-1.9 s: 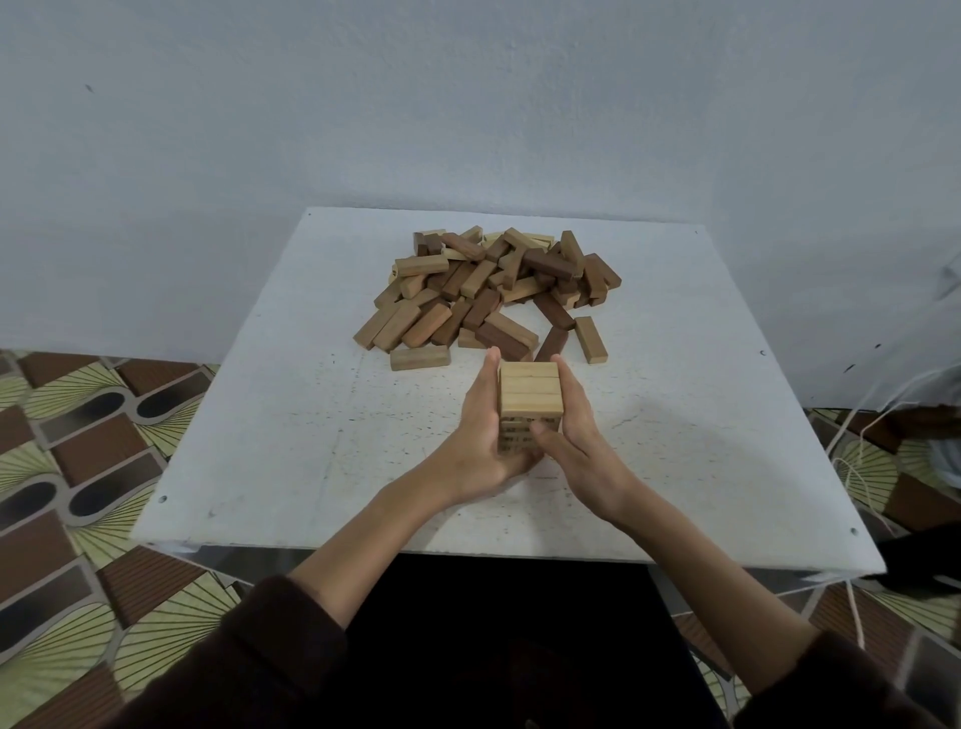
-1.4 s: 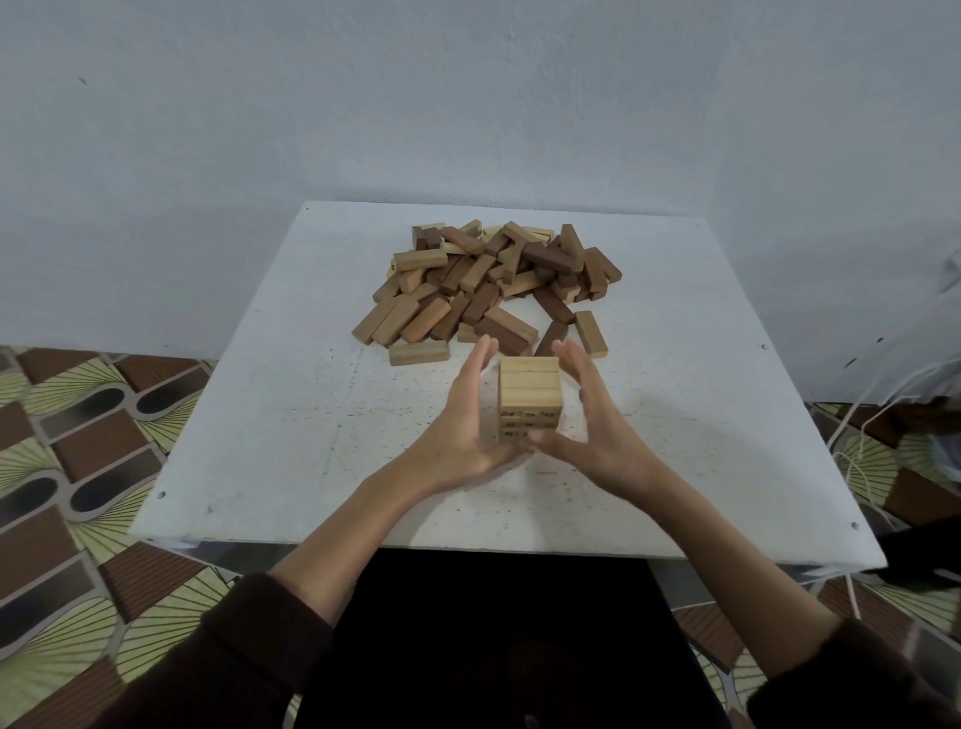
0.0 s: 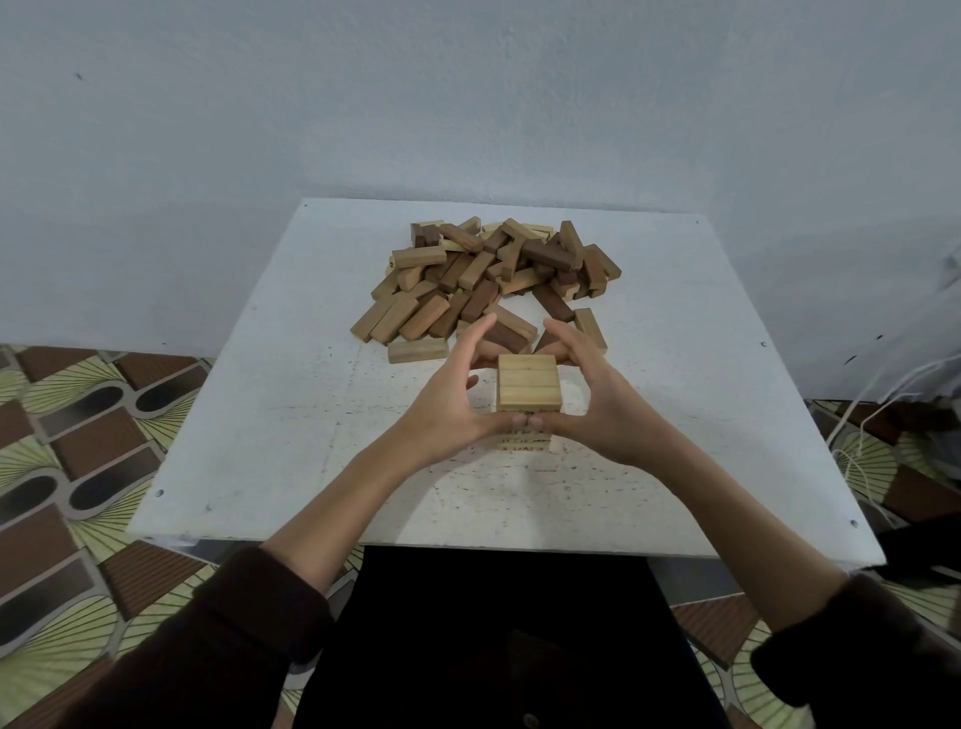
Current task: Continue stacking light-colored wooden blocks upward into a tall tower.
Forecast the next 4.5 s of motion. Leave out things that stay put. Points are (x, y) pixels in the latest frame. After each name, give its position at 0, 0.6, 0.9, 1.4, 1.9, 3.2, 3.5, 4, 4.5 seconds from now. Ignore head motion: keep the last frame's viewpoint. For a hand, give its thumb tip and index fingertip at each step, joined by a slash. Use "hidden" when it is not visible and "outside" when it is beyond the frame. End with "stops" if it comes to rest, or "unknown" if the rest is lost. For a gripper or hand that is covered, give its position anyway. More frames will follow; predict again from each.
row of three light wooden blocks: hidden hidden hidden hidden hidden hidden hidden (507, 201) (433, 258)
left hand: (537, 415)/(496, 313) (539, 412)/(498, 307) (482, 336)/(482, 329) (484, 339)/(547, 347) (460, 317)/(484, 321) (455, 238)/(451, 250) (456, 237)/(454, 236) (460, 217)/(454, 214) (428, 231)/(422, 245)
right hand: (524, 418)/(544, 321) (525, 415)/(541, 318) (561, 344)/(530, 335) (568, 343)/(514, 374) (576, 305)/(555, 308) (536, 231)/(526, 219) (533, 238)/(524, 236) (526, 200)/(523, 212) (427, 253)/(433, 241)

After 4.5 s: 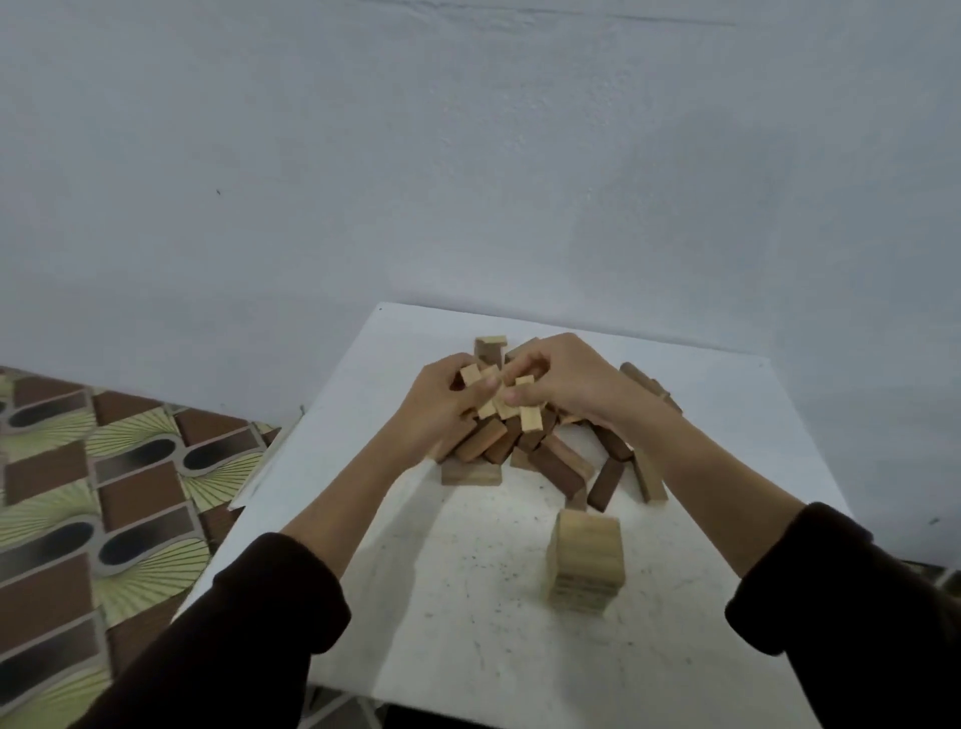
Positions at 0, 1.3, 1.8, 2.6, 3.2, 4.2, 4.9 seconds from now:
row of three light wooden blocks: (503, 400) (423, 543) (423, 541) (553, 492) (593, 534) stops
left hand: (501, 375)/(494, 385) (421, 572)/(417, 486) (422, 570)/(423, 491) (551, 525)/(550, 417) (597, 570)/(594, 459) stops
right hand: (498, 396)/(504, 383) (429, 567)/(424, 495) (423, 562)/(422, 489) (561, 522)/(555, 430) (594, 566)/(597, 473) (586, 577)/(597, 473) (582, 577)/(595, 474)

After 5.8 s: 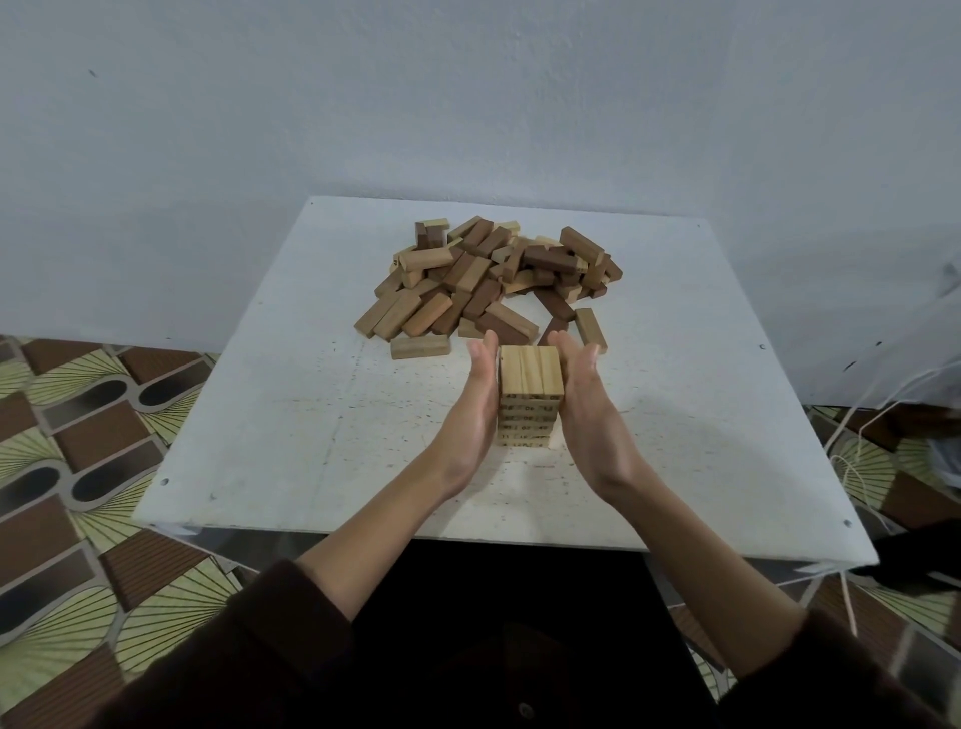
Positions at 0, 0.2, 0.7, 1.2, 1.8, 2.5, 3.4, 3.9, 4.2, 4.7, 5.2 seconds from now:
left hand: (495, 338)/(502, 335) (491, 350)/(507, 331) (502, 338)/(485, 322) (542, 402)/(496, 307) (545, 400)/(498, 307) (491, 351)/(502, 331) (535, 415)/(500, 311) (541, 402)/(505, 304) (539, 403)/(506, 305) (543, 409)/(505, 307) (493, 332)/(500, 337)
right hand: (568, 338)/(531, 339) (571, 347)/(540, 339) (548, 356)/(544, 336) (531, 407)/(546, 315) (526, 404)/(538, 314) (574, 348)/(551, 331) (530, 413)/(549, 315) (525, 406)/(541, 318) (528, 408)/(540, 320) (526, 410)/(547, 313) (565, 335)/(519, 352)

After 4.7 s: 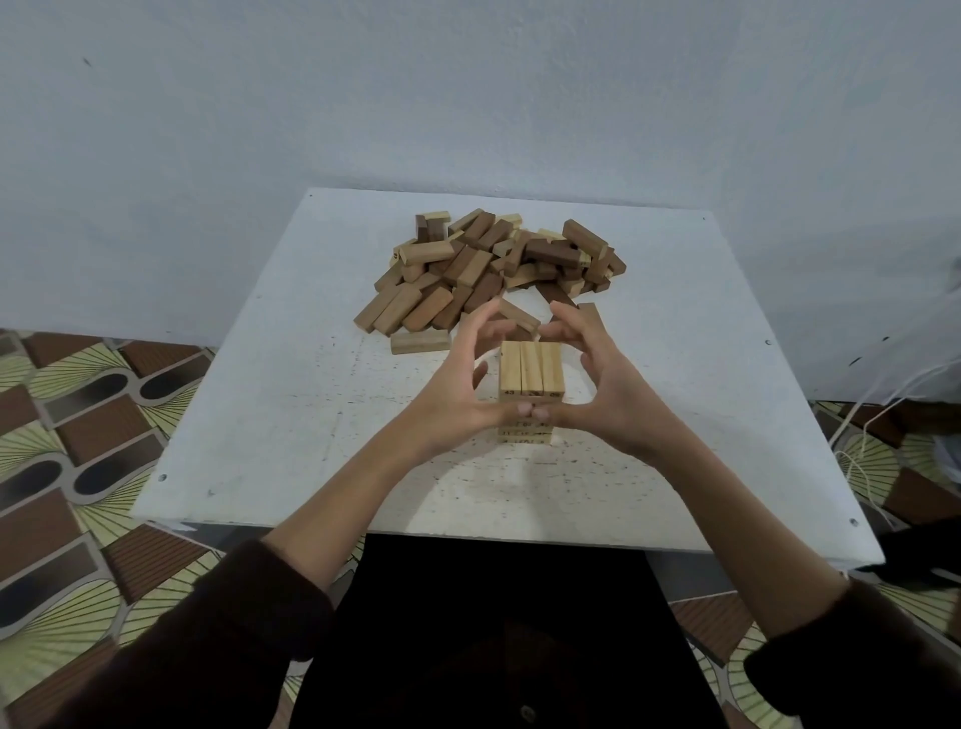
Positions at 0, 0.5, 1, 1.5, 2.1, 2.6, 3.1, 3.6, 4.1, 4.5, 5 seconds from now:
row of three light wooden blocks: hidden hidden hidden hidden hidden (565, 288) (583, 224) (549, 235) (551, 223) (551, 202) (510, 173)
left hand: (544, 406)/(507, 302) (494, 328)/(501, 332) (490, 341)/(502, 327) (487, 263)/(485, 244) (508, 230)/(518, 224) (517, 223)/(529, 221) (508, 219)/(518, 221) (512, 218)/(518, 222) (516, 223)/(522, 229) (535, 199)/(536, 204) (513, 168)/(506, 160)
right hand: (527, 407)/(549, 308) (567, 331)/(520, 348) (564, 329)/(529, 347) (591, 251)/(586, 229) (592, 241)/(566, 244) (566, 306)/(552, 278) (577, 224)/(566, 219) (569, 228)/(561, 229) (548, 218)/(562, 228) (559, 208)/(554, 211) (513, 173)/(523, 185)

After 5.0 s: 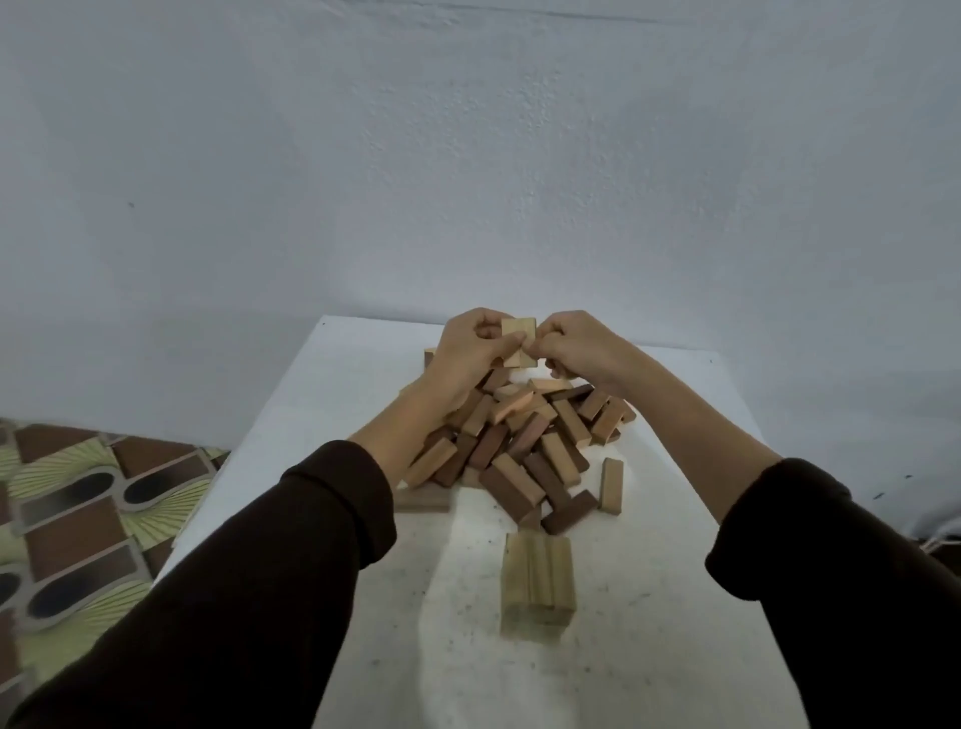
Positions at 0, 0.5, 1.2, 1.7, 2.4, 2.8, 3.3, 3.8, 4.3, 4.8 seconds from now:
row of three light wooden blocks: (520, 341) (386, 531) (392, 564) (384, 558) (384, 556) (385, 557) (385, 556) (379, 557) (365, 489) (536, 532)
left hand: (523, 337)/(515, 328) (386, 536)/(386, 521) (393, 560)/(378, 520) (392, 592)/(397, 500) (387, 588)/(377, 496) (391, 591)/(376, 495) (391, 591)/(376, 496) (393, 585)/(365, 489) (378, 521)/(324, 408) (553, 567)/(521, 427)
right hand: (522, 343)/(532, 354) (387, 504)/(374, 492) (424, 545)/(416, 533) (422, 544)/(408, 533) (426, 555)/(411, 539) (425, 553)/(412, 537) (425, 555)/(414, 538) (412, 553)/(407, 528) (374, 511)/(374, 428) (547, 567)/(546, 477)

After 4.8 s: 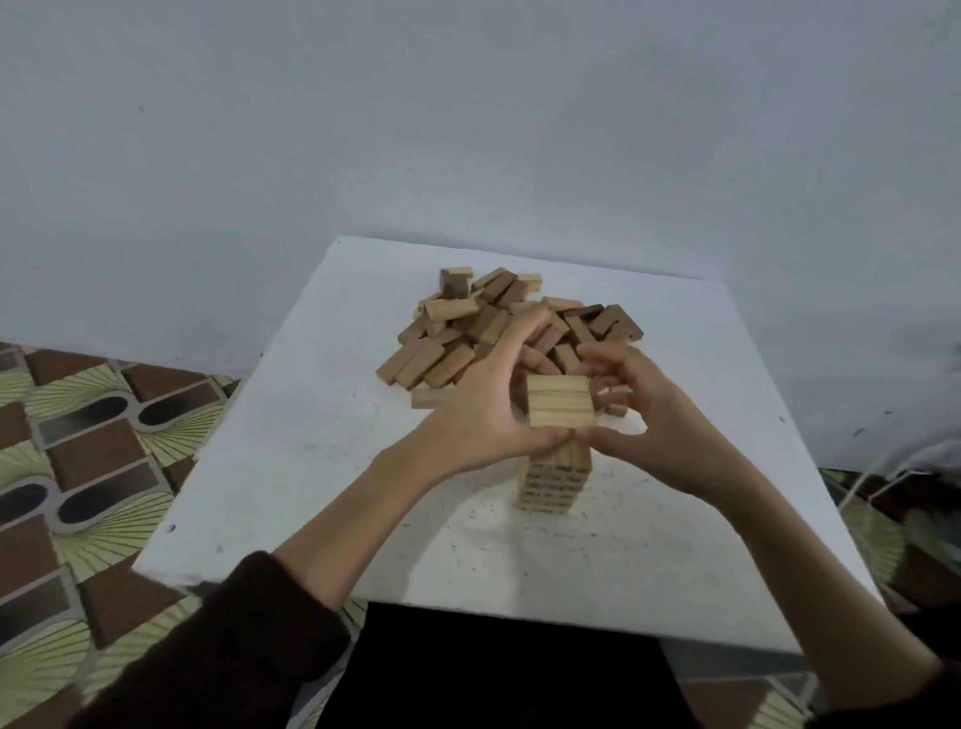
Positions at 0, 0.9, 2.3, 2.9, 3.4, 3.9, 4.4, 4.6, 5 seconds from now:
row of three light wooden blocks: (560, 401) (566, 433) stops
left hand: (575, 429)/(551, 308) (565, 474)/(545, 351) (577, 499)/(519, 383) (595, 505)/(526, 380) (569, 474)/(534, 359) (560, 470)/(529, 359) (587, 461)/(534, 364) (554, 423)/(527, 375) (546, 429)/(530, 382)
right hand: (569, 431)/(573, 351) (561, 475)/(571, 383) (556, 464)/(587, 386) (545, 468)/(581, 389) (560, 475)/(584, 371) (560, 469)/(578, 375) (559, 463)/(582, 370) (603, 420)/(590, 381) (613, 427)/(579, 392)

